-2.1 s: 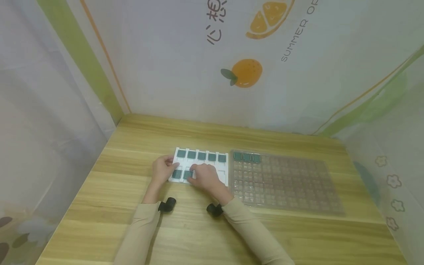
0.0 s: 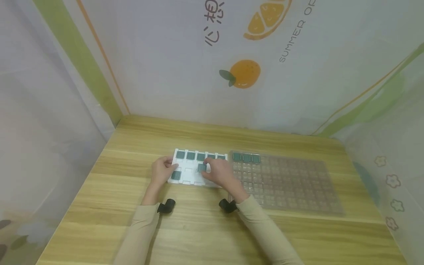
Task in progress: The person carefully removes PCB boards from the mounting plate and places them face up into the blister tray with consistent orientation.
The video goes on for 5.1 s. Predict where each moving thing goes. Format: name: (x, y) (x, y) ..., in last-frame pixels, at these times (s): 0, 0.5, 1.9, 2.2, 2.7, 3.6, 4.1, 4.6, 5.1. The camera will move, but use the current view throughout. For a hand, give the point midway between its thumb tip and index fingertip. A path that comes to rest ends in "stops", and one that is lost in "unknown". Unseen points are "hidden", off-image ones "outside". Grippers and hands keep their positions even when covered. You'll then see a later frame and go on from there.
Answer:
small green PCB board: (202, 168) (208, 166) (227, 164) (235, 163) (238, 164) stops
right hand: (200, 169) (205, 168) (225, 165) (232, 164) (236, 166) (235, 166) (231, 165) (223, 165) (212, 167)

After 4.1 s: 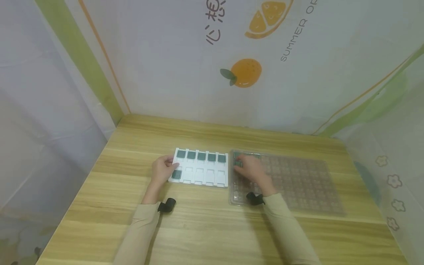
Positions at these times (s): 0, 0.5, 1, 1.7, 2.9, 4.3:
right hand: (231, 164) (223, 165) (212, 167) (199, 169) (182, 174) (174, 174)

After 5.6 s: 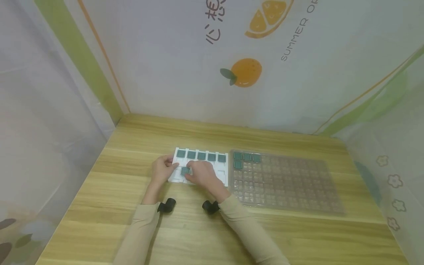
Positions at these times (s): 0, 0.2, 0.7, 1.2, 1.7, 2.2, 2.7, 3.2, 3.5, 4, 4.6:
small green PCB board: (185, 172) (189, 170) (196, 167) (203, 165) (209, 165) (218, 164) (225, 163) (233, 163) (238, 163) (246, 164) (248, 165)
right hand: (183, 172) (187, 170) (194, 168) (201, 167) (207, 166) (215, 166) (222, 164) (230, 165) (236, 165) (244, 166) (246, 166)

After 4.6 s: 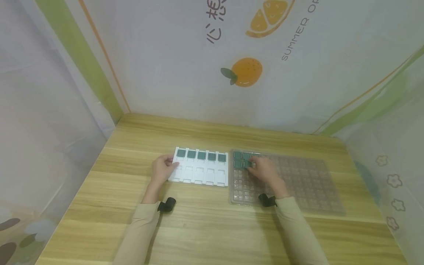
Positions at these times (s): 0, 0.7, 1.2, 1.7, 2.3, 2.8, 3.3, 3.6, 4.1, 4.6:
right hand: (246, 166) (246, 166) (244, 165) (238, 163) (231, 160) (225, 160) (222, 159) stops

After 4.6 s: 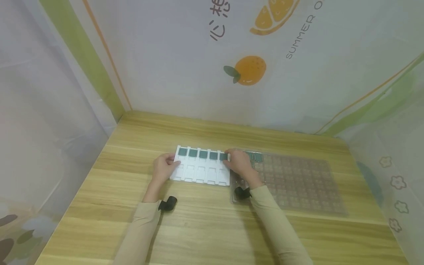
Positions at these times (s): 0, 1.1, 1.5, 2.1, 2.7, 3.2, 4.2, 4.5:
small green PCB board: (224, 156) (224, 156) (225, 156) (229, 156) (237, 157) (246, 159) (256, 163) (260, 165)
right hand: (221, 157) (222, 157) (222, 157) (226, 157) (232, 159) (240, 160) (254, 165) (258, 166)

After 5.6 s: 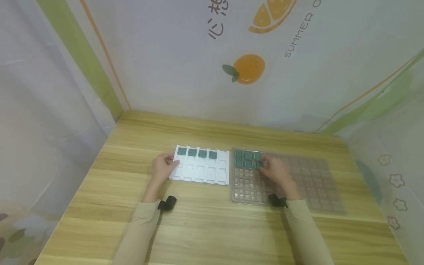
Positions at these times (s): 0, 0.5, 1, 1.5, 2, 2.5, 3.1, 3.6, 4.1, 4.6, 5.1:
right hand: (257, 165) (261, 165) (259, 165) (250, 161) (236, 158) (226, 157) (215, 155) stops

